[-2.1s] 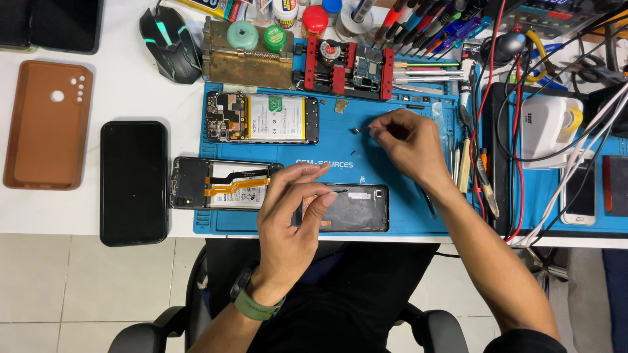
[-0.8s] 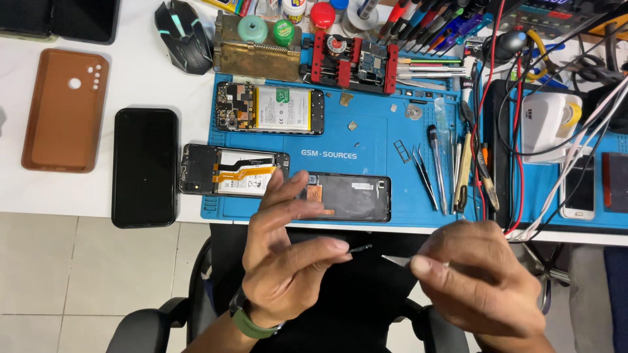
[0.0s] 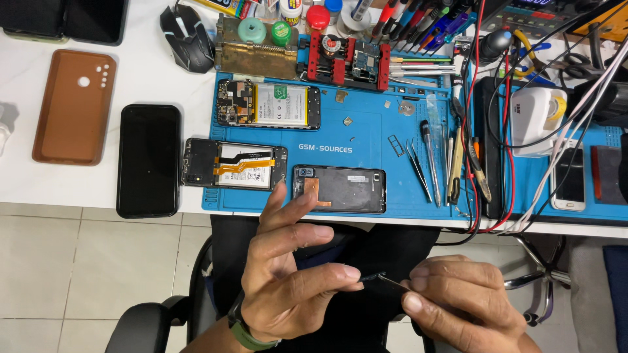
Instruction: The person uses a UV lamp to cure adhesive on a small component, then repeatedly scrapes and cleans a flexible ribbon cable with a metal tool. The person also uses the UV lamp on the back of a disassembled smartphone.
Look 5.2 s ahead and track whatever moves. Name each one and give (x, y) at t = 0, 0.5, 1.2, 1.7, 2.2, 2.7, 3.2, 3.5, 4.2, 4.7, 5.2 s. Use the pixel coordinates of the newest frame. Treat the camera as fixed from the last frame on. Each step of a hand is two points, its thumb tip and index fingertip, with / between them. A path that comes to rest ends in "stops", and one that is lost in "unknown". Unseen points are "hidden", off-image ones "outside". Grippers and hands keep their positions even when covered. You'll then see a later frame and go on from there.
small black flex cable piece: (372, 277) (374, 279) (375, 283) (374, 283) (373, 283) (374, 283) (356, 238) (331, 144) (344, 119) stops
small metal scalpel blade: (396, 283) (398, 285) (400, 290) (401, 290) (401, 289) (402, 290) (460, 259) (386, 127) (357, 120) stops
left hand: (354, 277)/(355, 275) (352, 280)/(356, 277) (351, 284)/(357, 282) (353, 285)/(355, 281) (354, 281)/(355, 283) (355, 280)/(356, 282) (335, 235)/(340, 235) (315, 144)/(319, 148) (333, 118)/(335, 125) stops
right hand: (412, 324)/(406, 296) (411, 317)/(409, 296) (413, 317)/(413, 300) (413, 313)/(414, 300) (413, 313)/(414, 300) (414, 312)/(416, 300) (458, 252)/(486, 262) (396, 129)/(398, 123) (363, 119)/(359, 117) stops

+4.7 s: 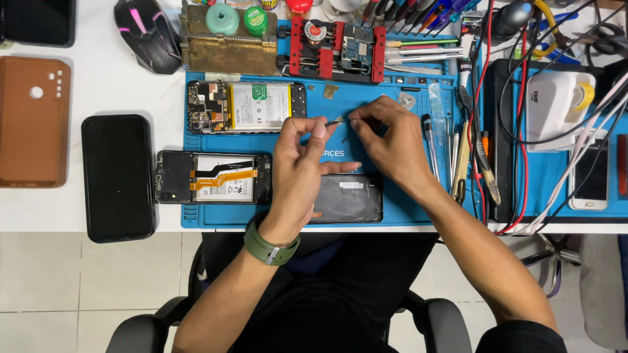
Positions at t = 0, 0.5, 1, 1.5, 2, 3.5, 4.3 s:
small black flex cable piece: (333, 123) (333, 124) (336, 123) (337, 123) (336, 123) hidden outside
small metal scalpel blade: (348, 120) (349, 119) (350, 120) (353, 119) (351, 121) hidden outside
left hand: (319, 124)/(323, 131) (319, 124)/(325, 128) (320, 124)/(326, 126) (322, 125)/(328, 128) (323, 125)/(328, 128) (340, 223)/(348, 220) outside
right hand: (355, 121)/(352, 119) (357, 119)/(352, 116) (359, 121)/(353, 118) (362, 122)/(358, 117) (356, 123)/(353, 121) (430, 202)/(440, 200) outside

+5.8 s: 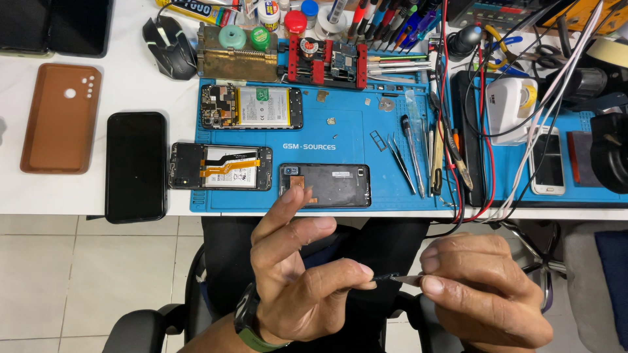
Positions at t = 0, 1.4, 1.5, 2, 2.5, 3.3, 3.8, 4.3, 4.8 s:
small black flex cable piece: (384, 277) (386, 279) (386, 279) (388, 286) (389, 286) (391, 285) (391, 285) (391, 276) (384, 262)
small metal scalpel blade: (408, 279) (413, 280) (417, 285) (413, 290) (413, 289) (415, 290) (417, 289) (451, 283) (415, 275)
left hand: (354, 267)/(371, 270) (351, 264)/(372, 275) (354, 263)/(370, 274) (355, 275)/(373, 284) (351, 272)/(372, 287) (353, 272)/(372, 289) (352, 273)/(373, 287) (361, 273)/(372, 270) (363, 281)/(361, 268)
right hand: (428, 281)/(428, 279) (432, 282)/(432, 277) (430, 290)/(439, 286) (434, 309)/(429, 303) (444, 308)/(434, 299) (441, 305)/(436, 298) (448, 307)/(439, 297) (454, 281)/(466, 282) (439, 291)/(435, 271)

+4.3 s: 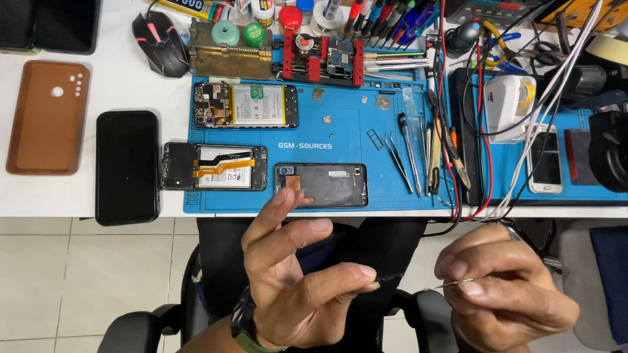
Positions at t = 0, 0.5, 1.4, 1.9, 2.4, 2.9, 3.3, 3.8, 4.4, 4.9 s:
small black flex cable piece: (389, 278) (382, 265) (386, 265) (386, 265) (391, 266) (390, 267) (391, 267) (393, 269) stops
small metal scalpel blade: (449, 284) (413, 277) (400, 257) (400, 261) (405, 262) (405, 262) (406, 261) (409, 264) stops
left hand: (359, 276)/(369, 273) (360, 284)/(358, 270) (360, 289)/(359, 275) (354, 288)/(359, 273) (362, 284)/(365, 276) (363, 286)/(365, 278) (361, 285)/(365, 278) (365, 288)/(369, 277) stops
right hand: (453, 282)/(465, 283) (437, 293)/(434, 272) (403, 261)/(406, 251) (408, 263)/(414, 256) (411, 269)/(421, 261) (407, 269)/(413, 261) (408, 269)/(415, 262) (412, 271)/(418, 263) stops

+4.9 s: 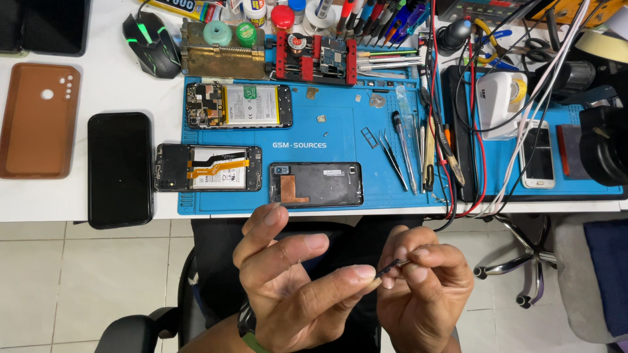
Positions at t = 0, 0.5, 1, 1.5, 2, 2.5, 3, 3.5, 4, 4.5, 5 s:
small black flex cable piece: (389, 268) (390, 267) (380, 271) (388, 296) (397, 298) (292, 141) (310, 117) (315, 118) (318, 119) stops
small metal scalpel blade: (405, 263) (406, 260) (419, 282) (435, 308) (437, 304) (358, 126) (327, 114) (327, 116) stops
left hand: (361, 284)/(364, 277) (364, 286)/(365, 277) (353, 269)/(359, 261) (356, 279)/(371, 278) (370, 269)/(383, 287) (280, 142)/(283, 145) (294, 120)/(300, 124) (300, 120)/(305, 123) (305, 121)/(310, 126) stops
right hand: (411, 267)/(417, 259) (414, 264)/(419, 256) (465, 256)/(482, 234) (451, 319)/(449, 302) (446, 312)/(451, 300) (365, 126)/(364, 120) (335, 115)/(331, 111) (334, 117)/(330, 113) (336, 118)/(333, 115) stops

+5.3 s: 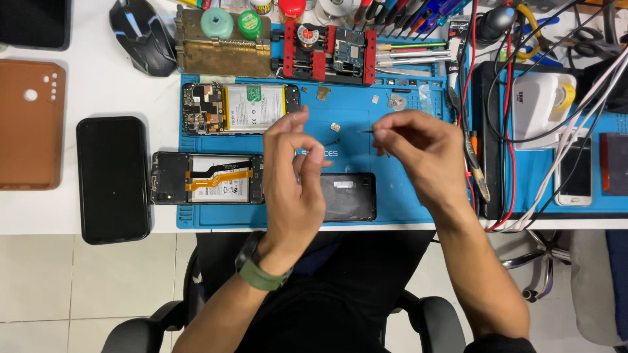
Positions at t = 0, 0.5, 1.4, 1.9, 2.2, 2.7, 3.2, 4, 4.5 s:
small black flex cable piece: (332, 143) (390, 328) (392, 348) (391, 349) (392, 352) outside stops
small metal scalpel blade: (367, 131) (422, 327) (418, 335) (416, 335) (419, 341) (416, 341) stops
left hand: (313, 146)/(318, 154) (356, 327)/(366, 335) (364, 339)/(385, 325) (363, 343)/(380, 337) (364, 341)/(378, 337) outside/(378, 344) outside/(373, 342) stops
right hand: (374, 135)/(372, 129) (424, 323)/(447, 343) (420, 339)/outside (419, 342)/outside (422, 331)/outside (422, 337)/outside (416, 339)/outside (418, 348)/outside (417, 350)/outside

